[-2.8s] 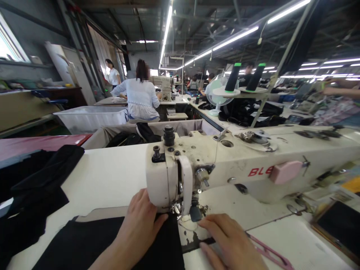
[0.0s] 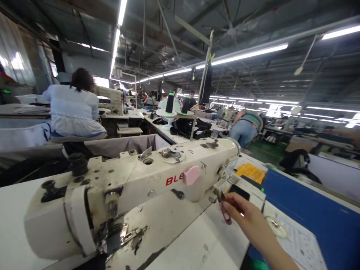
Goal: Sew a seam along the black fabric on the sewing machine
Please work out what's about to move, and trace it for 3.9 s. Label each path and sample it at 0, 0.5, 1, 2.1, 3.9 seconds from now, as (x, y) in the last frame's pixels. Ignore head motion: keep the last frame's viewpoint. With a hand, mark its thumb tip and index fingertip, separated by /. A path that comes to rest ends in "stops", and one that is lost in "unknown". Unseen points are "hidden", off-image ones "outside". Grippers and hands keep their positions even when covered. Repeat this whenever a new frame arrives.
pink thread snips: (223, 208) (219, 197) (211, 198) stops
right hand: (223, 200)/(220, 204) (215, 208)/(207, 203) (202, 231)/(194, 219) outside outside

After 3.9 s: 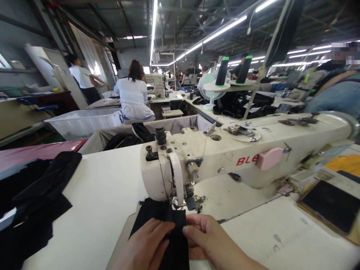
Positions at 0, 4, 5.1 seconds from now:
black fabric piece: (160, 232) (122, 235) (123, 228)
left hand: (167, 237)/(178, 226) (167, 237)/(179, 220) (176, 218)/(182, 212)
right hand: (179, 234)/(175, 229) (180, 232)/(173, 225) (182, 214)/(175, 225)

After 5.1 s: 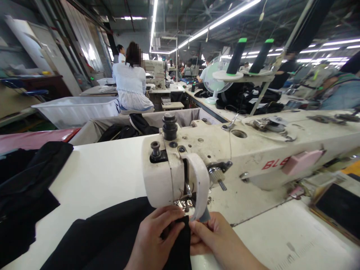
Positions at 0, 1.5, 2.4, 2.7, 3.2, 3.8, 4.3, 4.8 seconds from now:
black fabric piece: (118, 236) (119, 238) (118, 237) (117, 236) (113, 237) (110, 238) (102, 241) (101, 253)
left hand: (180, 222)/(187, 217) (180, 219)/(183, 220) (178, 219)/(183, 220) (176, 216)/(178, 222) (170, 211)/(169, 220) (171, 204)/(172, 213) (168, 225)/(171, 212) (168, 245)/(178, 221)
right hand: (189, 222)/(178, 232) (184, 229)/(189, 237) (186, 230)/(187, 232) (182, 225)/(184, 228) (188, 241)/(172, 225) (190, 242)/(171, 218) (186, 235)/(175, 219) unknown

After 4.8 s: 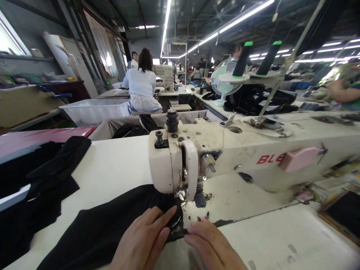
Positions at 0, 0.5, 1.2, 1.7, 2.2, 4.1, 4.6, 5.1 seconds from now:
black fabric piece: (112, 225) (112, 229) (113, 222) (115, 218) (117, 208) (116, 207) (116, 207) (114, 204)
left hand: (169, 228)/(178, 210) (158, 237)/(173, 219) (167, 241)/(181, 226) (169, 231)/(180, 217) (172, 210)/(180, 209) (170, 209)/(173, 215) unknown

